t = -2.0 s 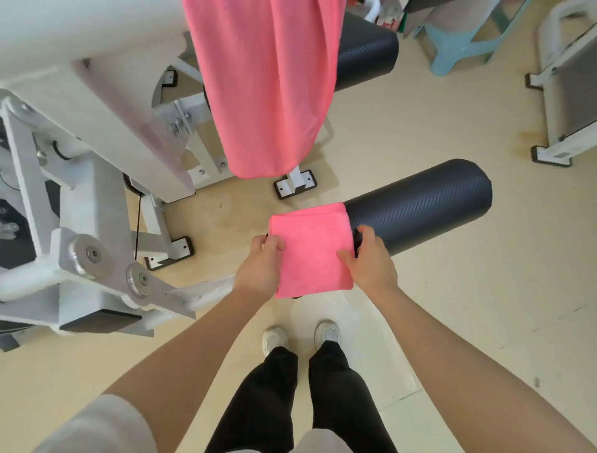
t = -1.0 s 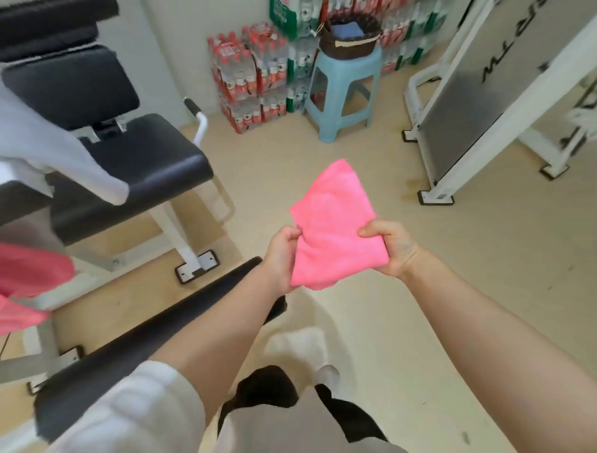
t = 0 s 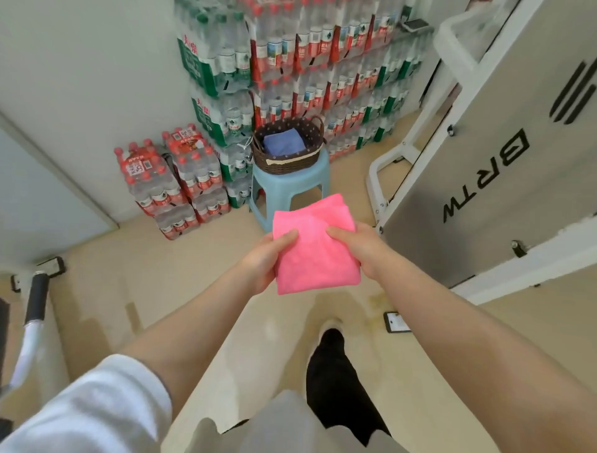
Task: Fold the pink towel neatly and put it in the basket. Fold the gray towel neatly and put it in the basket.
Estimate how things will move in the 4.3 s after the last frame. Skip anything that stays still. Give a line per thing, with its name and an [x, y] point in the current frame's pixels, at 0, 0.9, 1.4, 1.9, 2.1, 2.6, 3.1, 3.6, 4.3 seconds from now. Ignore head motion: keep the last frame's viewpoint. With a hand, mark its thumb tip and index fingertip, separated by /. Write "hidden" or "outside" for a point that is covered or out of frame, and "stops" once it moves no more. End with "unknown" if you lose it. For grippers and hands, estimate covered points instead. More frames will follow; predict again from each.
small bright pink towel: [315, 246] [290, 128] [291, 145] [287, 145] [286, 139] stops
left hand: [298, 232]/[305, 233] [268, 119]/[272, 112] [273, 145]/[279, 138] [288, 151]/[266, 135] [286, 153]/[268, 133] [262, 137]/[255, 133] [175, 231]/[149, 224] outside unknown
right hand: [329, 231]/[327, 229] [303, 125]/[301, 124] [300, 138]/[303, 138] [292, 154]/[303, 140] [296, 142]/[303, 130] [289, 120]/[285, 126] [185, 183]/[185, 190] outside unknown

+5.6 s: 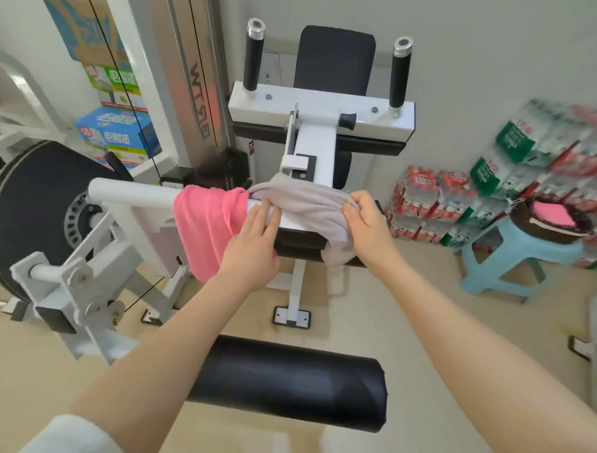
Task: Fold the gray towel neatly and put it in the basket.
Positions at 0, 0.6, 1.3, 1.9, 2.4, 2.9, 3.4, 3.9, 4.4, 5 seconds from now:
gray towel: [312, 205] [368, 290] outside [378, 413] [320, 436] [309, 387] [275, 358] [277, 423] [278, 425] [277, 440]
left hand: [276, 248]/[275, 200] [341, 273]/[341, 260] outside [310, 426]/[298, 437] [354, 414]/[337, 401] [273, 330]/[288, 339] [234, 306]/[235, 293] [275, 350]/[274, 330] [283, 361]/[293, 372] [279, 360]/[296, 382]
right hand: [346, 201]/[339, 205] [435, 330]/[434, 346] outside [493, 393]/[492, 388] [344, 388]/[333, 400] [341, 385]/[340, 398] [351, 369]/[337, 363] [302, 381]/[286, 370] [277, 391]/[275, 397] [264, 393]/[267, 395]

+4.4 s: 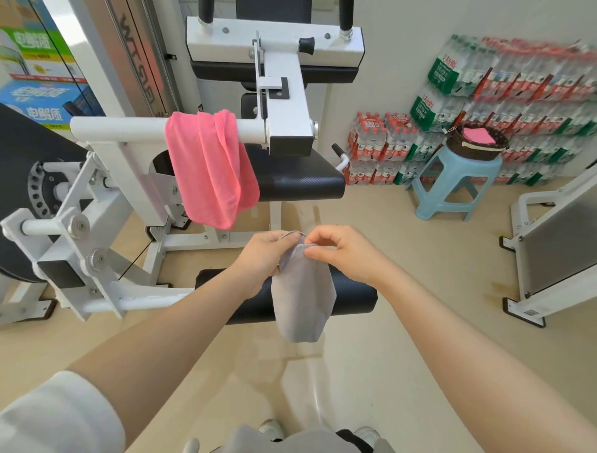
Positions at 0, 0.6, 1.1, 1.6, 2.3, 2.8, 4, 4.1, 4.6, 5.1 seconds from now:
gray towel: [302, 291] [303, 304] [298, 312] [275, 249] [286, 261] [285, 223] [293, 288] [292, 290] [290, 280] [291, 281]
left hand: [299, 234]/[308, 242] [295, 234]/[311, 253] [313, 247]/[322, 252] [228, 165]/[233, 179] [237, 195]/[244, 197] [236, 159]/[237, 163] [239, 289]/[240, 303] [243, 289]/[243, 303] [236, 251]/[238, 263] [232, 288]/[232, 289]
right hand: [302, 248]/[301, 251] [291, 253]/[294, 255] [292, 236]/[315, 252] [300, 277]/[297, 283] [355, 242]/[354, 234] [345, 182]/[351, 187] [356, 307]/[346, 303] [356, 310]/[342, 306] [337, 255]/[334, 256] [346, 257]/[345, 262]

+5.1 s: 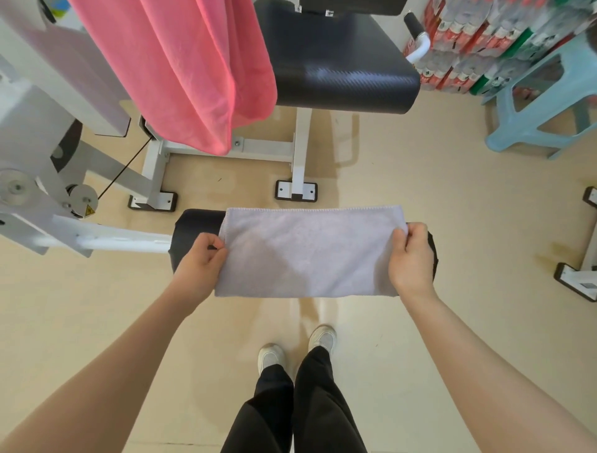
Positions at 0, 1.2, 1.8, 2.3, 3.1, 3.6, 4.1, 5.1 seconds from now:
gray towel: [311, 252] [317, 255] [312, 256] [273, 252] [252, 255] [252, 255] [248, 252] outside
left hand: [224, 249]/[223, 252] [275, 261]/[248, 208] [315, 290]/[322, 221] [261, 263]/[272, 233] [203, 239]/[202, 236] [230, 230]/[225, 243] [199, 235]/[204, 223] outside
right hand: [403, 229]/[399, 234] [376, 263]/[397, 237] [373, 264]/[370, 256] [272, 246]/[269, 224] [267, 266]/[277, 228] [275, 250]/[282, 218] [264, 245]/[294, 230] outside

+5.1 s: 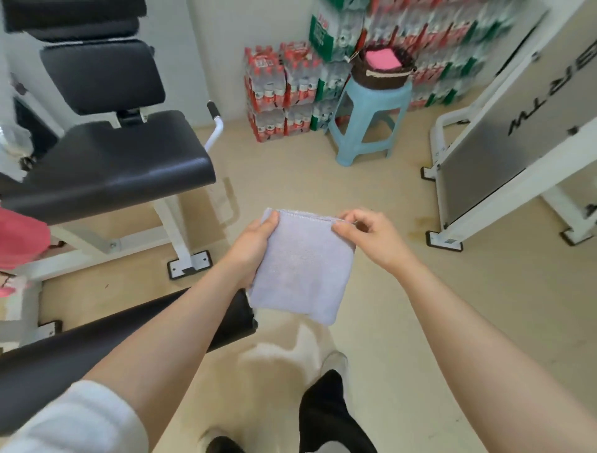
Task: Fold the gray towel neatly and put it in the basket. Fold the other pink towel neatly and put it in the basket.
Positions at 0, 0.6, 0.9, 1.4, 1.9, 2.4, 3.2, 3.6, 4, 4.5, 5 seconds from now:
gray towel: [303, 265] [417, 168] [423, 109] [429, 39] [429, 23] [401, 38] [383, 56] stops
left hand: [280, 210]/[292, 223] [391, 133]/[410, 141] [405, 85]/[404, 104] [417, 29]/[412, 38] [421, 20]/[418, 27] [389, 25]/[390, 31] [392, 56]/[378, 57] [384, 73]/[372, 54] [373, 40]/[363, 40] [380, 74]/[367, 79] [439, 213]/[422, 218]
right hand: [331, 225]/[344, 238] [438, 148]/[423, 157] [437, 92]/[428, 103] [451, 23]/[435, 30] [439, 17]/[437, 9] [412, 29]/[409, 36] [384, 65]/[380, 49] [397, 68]/[393, 51] [389, 23]/[384, 28] [375, 55]/[369, 64] [401, 193]/[402, 199]

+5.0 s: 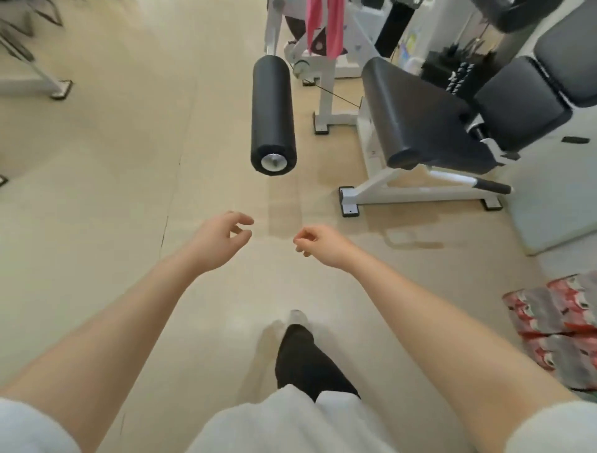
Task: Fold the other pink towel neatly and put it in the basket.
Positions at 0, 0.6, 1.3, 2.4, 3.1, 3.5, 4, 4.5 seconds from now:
coral pink towel: [325, 25] [325, 25] [325, 25] outside outside outside outside outside
left hand: [248, 229]/[254, 222] [194, 80]/[201, 83] outside outside outside outside outside outside
right hand: [298, 241]/[294, 246] [230, 89]/[229, 96] outside/[242, 4] outside outside outside outside outside

